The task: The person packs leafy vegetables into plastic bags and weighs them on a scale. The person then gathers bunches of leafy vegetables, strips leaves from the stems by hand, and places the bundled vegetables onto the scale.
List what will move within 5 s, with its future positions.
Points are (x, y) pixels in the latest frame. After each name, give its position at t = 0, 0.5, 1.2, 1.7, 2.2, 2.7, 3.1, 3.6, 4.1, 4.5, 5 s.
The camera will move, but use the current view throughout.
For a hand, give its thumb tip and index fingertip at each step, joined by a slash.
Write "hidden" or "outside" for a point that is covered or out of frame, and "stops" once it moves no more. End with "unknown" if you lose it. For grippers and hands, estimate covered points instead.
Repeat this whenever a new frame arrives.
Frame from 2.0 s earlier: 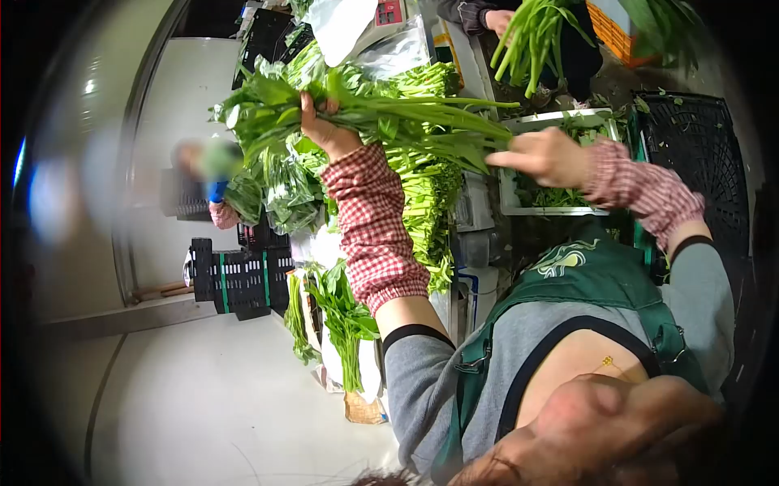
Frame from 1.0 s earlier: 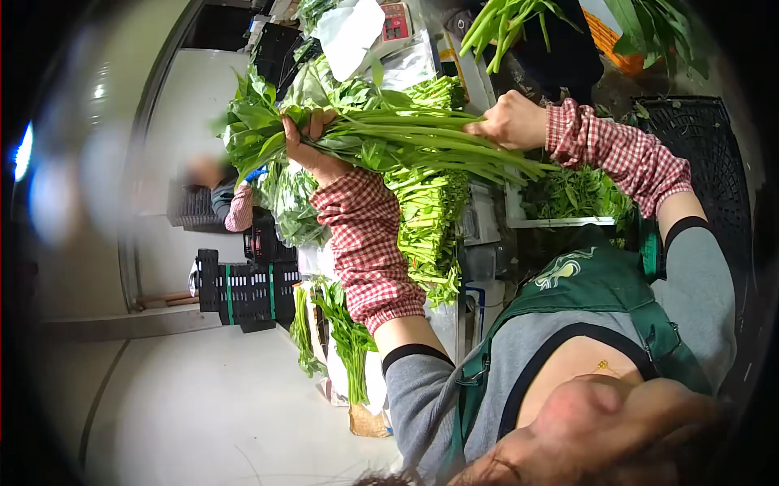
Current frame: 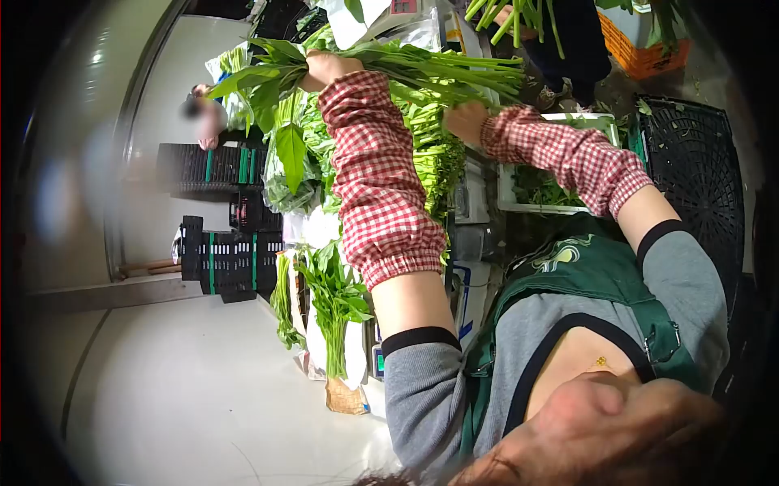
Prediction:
large bunch of water spinach: (377, 67) (374, 63) (365, 57) (355, 50) (366, 47) (368, 35) (370, 27) (365, 32) (355, 38) (371, 38) (362, 49)
left hand: (315, 50)/(330, 46) (304, 53)/(322, 51) (331, 51)/(310, 51) (312, 56)/(301, 57) (307, 42)/(305, 48) (283, 34)/(294, 38) (293, 28)/(294, 30) (293, 33)/(295, 38) (273, 40)/(278, 42) (287, 40)/(293, 40) (283, 21)/(287, 23)
right hand: (454, 120)/(450, 115) (478, 124)/(465, 109) (477, 125)/(469, 102) (439, 107)/(451, 95) (443, 92)/(429, 96) (459, 65)/(447, 64) (492, 91)/(482, 93) (468, 123)/(467, 104) (424, 91)/(425, 64) (470, 91)/(460, 75) (554, 130)/(550, 121)

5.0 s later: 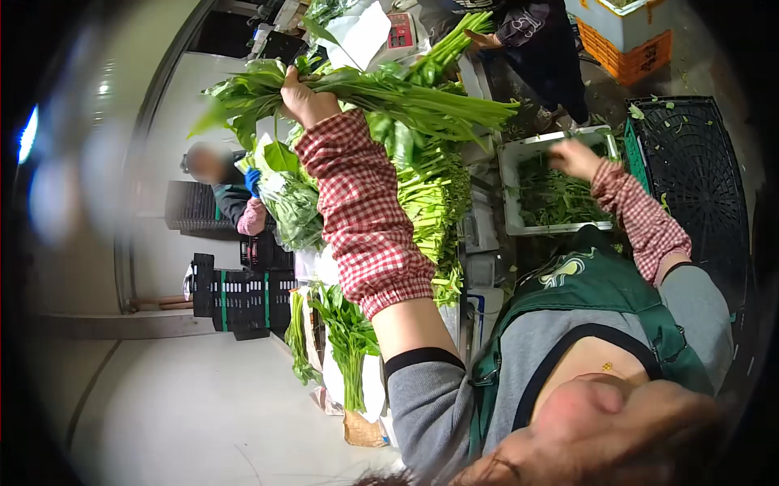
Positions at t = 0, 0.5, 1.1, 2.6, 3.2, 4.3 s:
large bunch of water spinach: (365, 95) (372, 97) (394, 103) (472, 139) (307, 357) outside
left hand: (288, 69)/(292, 71) (277, 74)/(282, 80) (302, 71)/(309, 72) (537, 152)/(540, 135) (313, 328)/(318, 323) (438, 479)/(431, 483)
right hand: (551, 157)/(546, 148) (499, 126)/(497, 119) (497, 93)/(462, 59) (552, 191)/(529, 181) (582, 178)/(574, 163) (491, 323)/(484, 329)

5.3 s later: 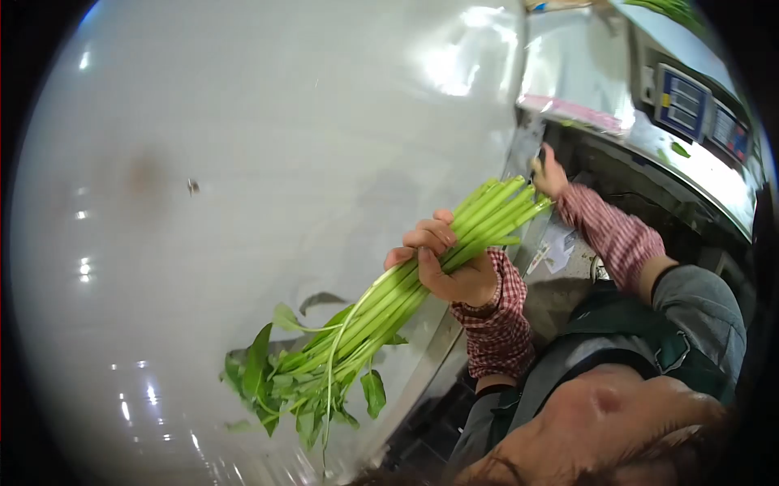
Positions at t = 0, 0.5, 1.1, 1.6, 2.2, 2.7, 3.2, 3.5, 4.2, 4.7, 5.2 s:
large bunch of water spinach: (383, 304) hidden hidden hidden hidden hidden (598, 53) (545, 60) (621, 43) hidden hidden
small knife with wooden handle: (538, 160) hidden hidden hidden hidden hidden (581, 166) hidden hidden hidden (523, 173)

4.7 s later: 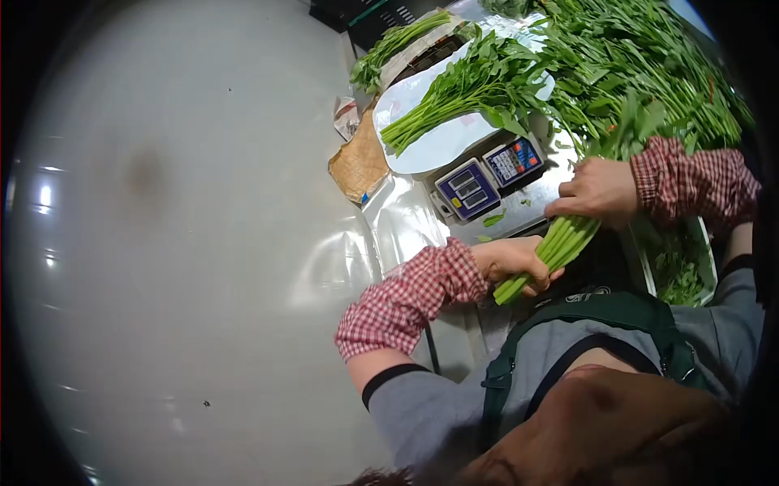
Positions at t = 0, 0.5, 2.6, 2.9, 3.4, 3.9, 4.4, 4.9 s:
large bunch of water spinach: (584, 207) (475, 45) (464, 91) stops
white plastic sheet: (456, 112) (456, 112) (456, 112) (456, 112) (456, 112) (456, 112) (450, 113) (452, 130)
left hand: (544, 287)/(551, 273) (425, 114)/(431, 108) (360, 193)/(350, 176) (373, 218)/(357, 200) (409, 192)/(395, 170) (459, 166)/(452, 149) (454, 152)/(453, 148) (457, 155)/(450, 141)
right hand: (595, 217)/(551, 213) (486, 55)/(456, 53) (643, 124)/(644, 121) (597, 128)/(601, 124) (568, 137)/(561, 129) (542, 132)/(544, 131) (527, 109)/(529, 105) (551, 144)/(556, 147)

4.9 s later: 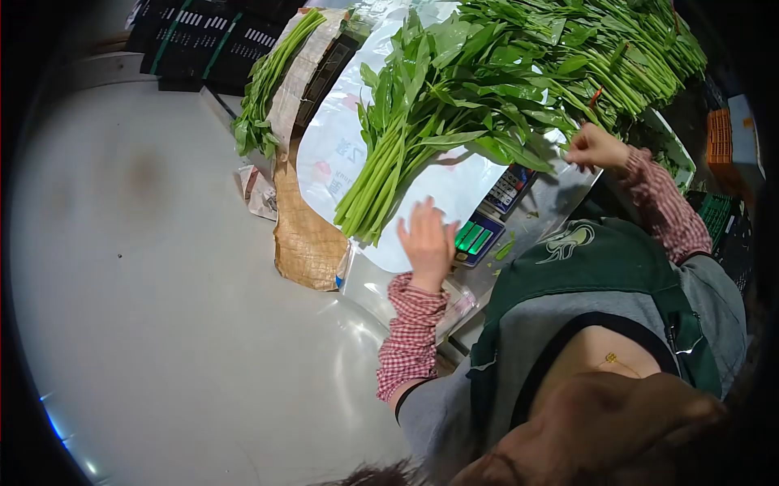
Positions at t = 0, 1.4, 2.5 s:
left hand: (454, 223)/(438, 210) (398, 178)/(373, 147) (399, 178)/(374, 145)
right hand: (567, 163)/(571, 163) (465, 158)/(455, 141) (589, 171)/(577, 155)

